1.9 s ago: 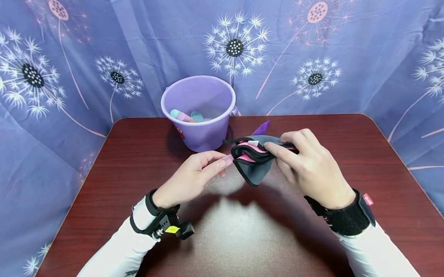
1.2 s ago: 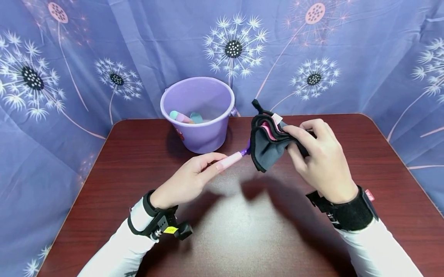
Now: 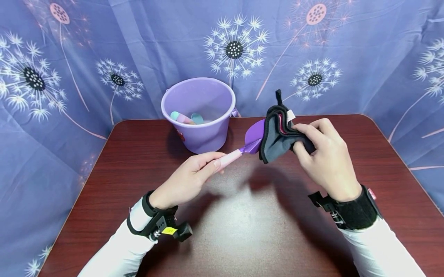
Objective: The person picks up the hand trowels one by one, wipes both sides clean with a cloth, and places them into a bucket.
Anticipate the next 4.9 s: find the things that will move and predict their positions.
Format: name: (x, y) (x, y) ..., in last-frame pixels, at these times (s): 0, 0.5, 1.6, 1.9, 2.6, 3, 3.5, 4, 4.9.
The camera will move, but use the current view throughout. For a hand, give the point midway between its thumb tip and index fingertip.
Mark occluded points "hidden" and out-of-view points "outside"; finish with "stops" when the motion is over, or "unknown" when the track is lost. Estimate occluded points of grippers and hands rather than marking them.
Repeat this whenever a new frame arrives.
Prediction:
purple trowel with pink handle: (242, 151) (242, 152) (236, 148) (239, 148) (241, 152) (240, 154) (237, 148) (236, 145) (235, 145)
gray and pink cloth: (282, 136) (272, 145) (263, 150) (269, 148) (282, 142) (285, 139) (281, 137) (267, 145) (256, 156)
right hand: (299, 134) (289, 141) (278, 144) (284, 139) (297, 133) (301, 129) (296, 134) (283, 143) (272, 154)

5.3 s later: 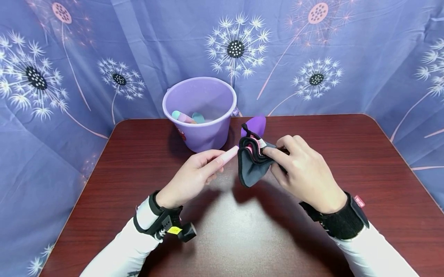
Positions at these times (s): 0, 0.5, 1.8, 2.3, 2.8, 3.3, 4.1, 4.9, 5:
purple trowel with pink handle: (238, 148) (242, 155) (242, 158) (239, 158) (238, 154) (237, 151) (237, 147) stops
gray and pink cloth: (257, 158) (261, 158) (277, 147) (280, 144) (281, 143) (279, 144) (271, 150) (260, 157) (260, 159)
right hand: (272, 155) (277, 152) (294, 140) (297, 137) (298, 136) (295, 138) (287, 144) (275, 153) (274, 154)

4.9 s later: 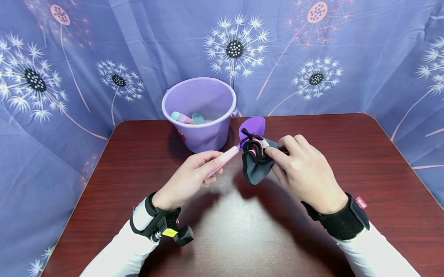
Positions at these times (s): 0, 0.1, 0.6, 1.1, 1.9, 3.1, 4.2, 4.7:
purple trowel with pink handle: (239, 148) (239, 148) (240, 154) (241, 158) (241, 161) (235, 158) (234, 151) (234, 149)
gray and pink cloth: (260, 158) (260, 159) (258, 161) (259, 160) (261, 158) (278, 145) (277, 143) (271, 145)
right hand: (275, 154) (274, 155) (273, 156) (275, 155) (279, 150) (294, 138) (291, 137) (283, 142)

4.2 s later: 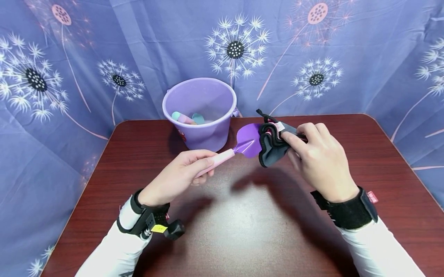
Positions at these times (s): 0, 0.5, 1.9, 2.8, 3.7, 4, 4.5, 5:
purple trowel with pink handle: (234, 152) (235, 149) (233, 145) (211, 114) (200, 103) (204, 108) (204, 118) hidden
gray and pink cloth: (277, 143) (272, 146) (253, 159) (258, 155) stops
left hand: (220, 164) (223, 164) (220, 156) (194, 125) (187, 106) (195, 107) (206, 113) (207, 117)
right hand: (291, 137) (283, 142) (270, 155) (277, 152) stops

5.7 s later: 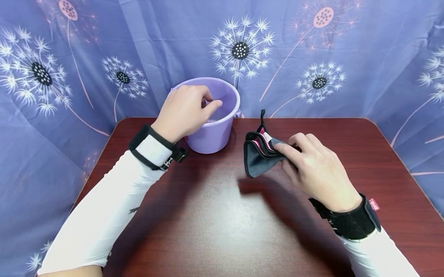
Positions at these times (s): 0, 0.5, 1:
gray and pink cloth: (264, 153) (272, 147) (283, 141)
left hand: (218, 105) (200, 123) (199, 153)
right hand: (283, 151) (293, 147) (297, 142)

